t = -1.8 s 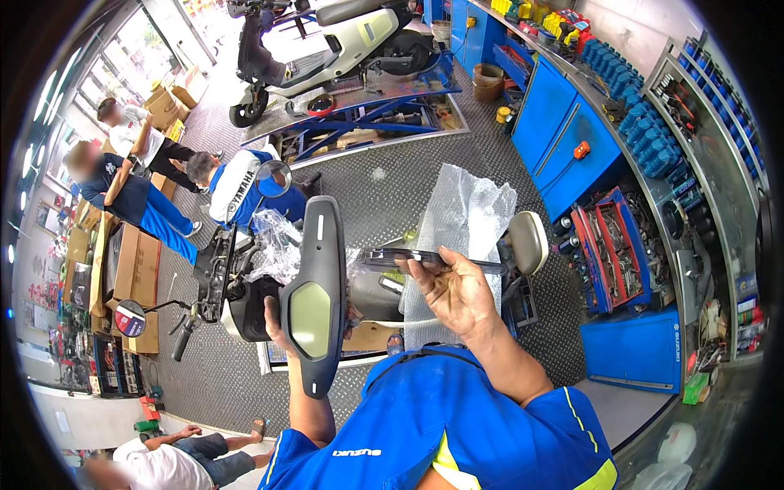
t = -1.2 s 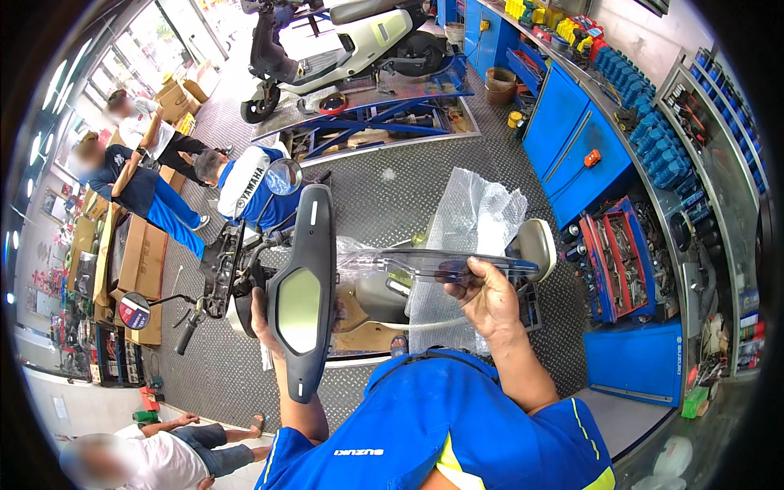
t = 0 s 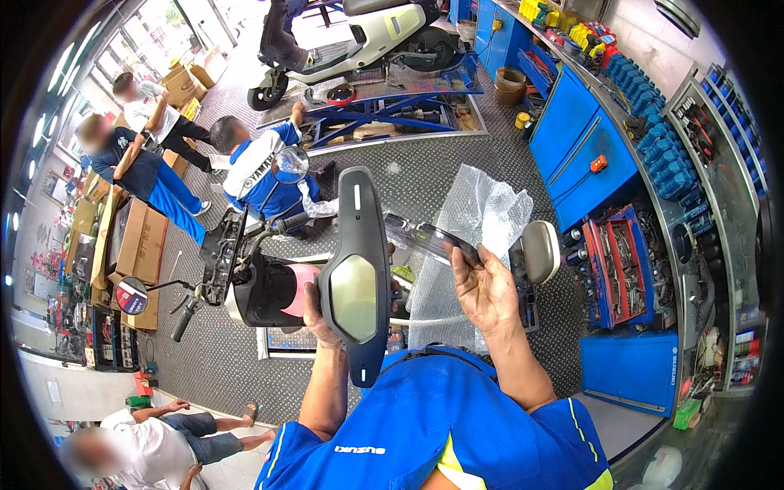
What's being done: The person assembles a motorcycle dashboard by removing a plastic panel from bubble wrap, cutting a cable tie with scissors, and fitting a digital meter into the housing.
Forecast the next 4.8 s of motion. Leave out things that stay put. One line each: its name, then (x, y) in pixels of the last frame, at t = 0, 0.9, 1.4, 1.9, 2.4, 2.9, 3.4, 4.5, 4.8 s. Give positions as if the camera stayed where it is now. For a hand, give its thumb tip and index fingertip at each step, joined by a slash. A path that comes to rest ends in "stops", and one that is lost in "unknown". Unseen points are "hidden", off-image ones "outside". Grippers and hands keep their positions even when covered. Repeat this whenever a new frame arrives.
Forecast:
black digital meter with LCD screen: (358, 281) (294, 276) (304, 277) (314, 275) (371, 292) (388, 287) (450, 244) (432, 286) (432, 319)
tinted transparent plastic cover panel: (441, 245) (447, 261) (460, 258) (462, 281) (491, 210) (478, 295) (522, 284) (489, 306) (441, 326)
clear plastic bag: (326, 211) (349, 209) (372, 196) (390, 268) (485, 234) stops
left hand: (298, 283)/(363, 250) (260, 273)/(280, 241) (270, 272)/(302, 240) (276, 262)/(318, 238) (324, 274)/(373, 266) (343, 265)/(399, 259) (431, 216)/(470, 222) (415, 249)/(440, 262) (424, 275)/(450, 291)
right hand: (484, 245)/(463, 247) (475, 265)/(456, 266) (478, 280)/(458, 280) (532, 286)/(516, 280) (526, 251)/(522, 246) (523, 279)/(514, 294) (569, 286)/(552, 258) (515, 313)/(501, 281) (478, 308)/(457, 290)

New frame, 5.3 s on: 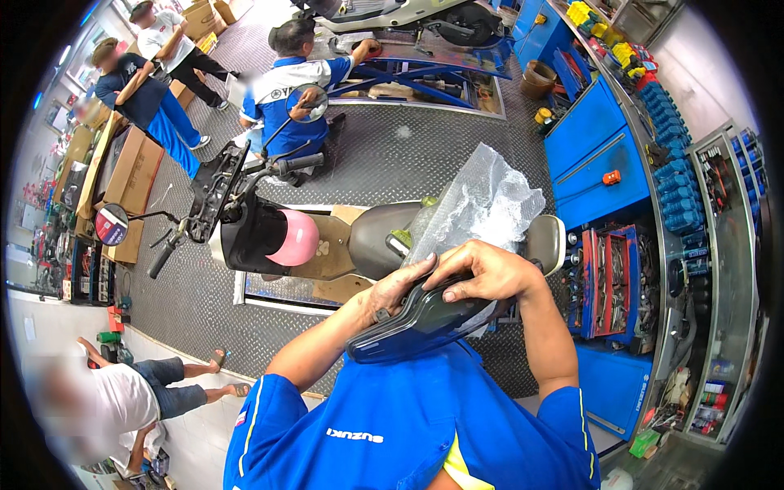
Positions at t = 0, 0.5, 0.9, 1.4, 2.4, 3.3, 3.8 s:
black digital meter with LCD screen: (419, 312) (416, 319) (418, 316) (432, 307) (438, 320) (413, 323) (418, 304)
tinted transparent plastic cover panel: (424, 321) (418, 328) (422, 322) (436, 312) (441, 326) (415, 327) (421, 306)
left hand: (427, 255)/(457, 276) (417, 262)/(444, 280) (410, 274)/(440, 275) (406, 316)/(434, 287) (421, 347)/(442, 306) (397, 317)/(408, 307) (397, 311)/(397, 288)
right hand: (447, 303)/(428, 287) (434, 298)/(430, 284) (428, 288)/(426, 272) (518, 271)/(498, 252) (518, 275)/(494, 260) (471, 266)/(459, 264) (448, 290)/(446, 267)

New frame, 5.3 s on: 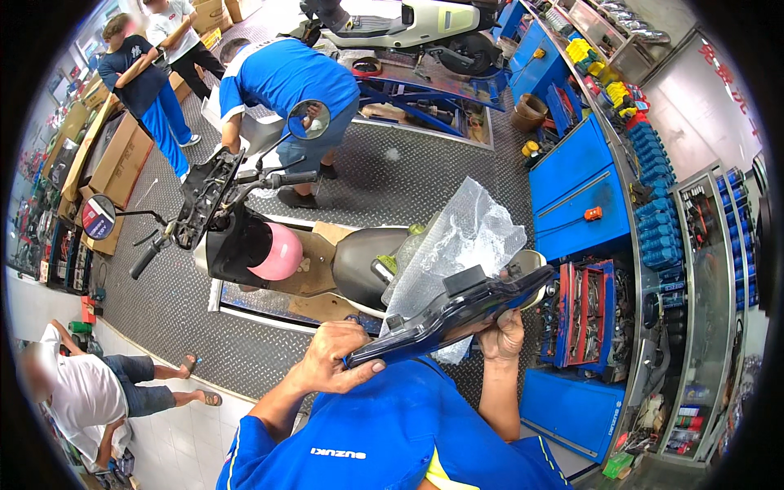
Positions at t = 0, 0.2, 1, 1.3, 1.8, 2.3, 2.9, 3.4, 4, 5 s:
black digital meter with LCD screen: (451, 314) (454, 313) (456, 321) (444, 328) (437, 328) (411, 309) (406, 305) (405, 304) (405, 305) (407, 274)
tinted transparent plastic cover panel: (453, 322) (456, 322) (460, 329) (448, 334) (439, 331) (414, 311) (408, 306) (408, 306) (409, 306) (411, 274)
left hand: (384, 368)/(369, 354) (380, 366)/(367, 352) (418, 376)/(396, 355) (420, 371)/(399, 359) (417, 362)/(406, 359) (383, 305)/(411, 331) (373, 297)/(408, 326) (380, 321)/(405, 335) (390, 324)/(408, 334) (395, 349)/(399, 305)
right hand: (503, 317)/(505, 273) (504, 316)/(505, 273) (465, 344)/(457, 290) (458, 350)/(449, 305) (453, 342)/(445, 301) (448, 293)/(429, 292) (420, 304)/(412, 315) (413, 310)/(409, 308) (412, 313)/(408, 318) (414, 323)/(432, 272)

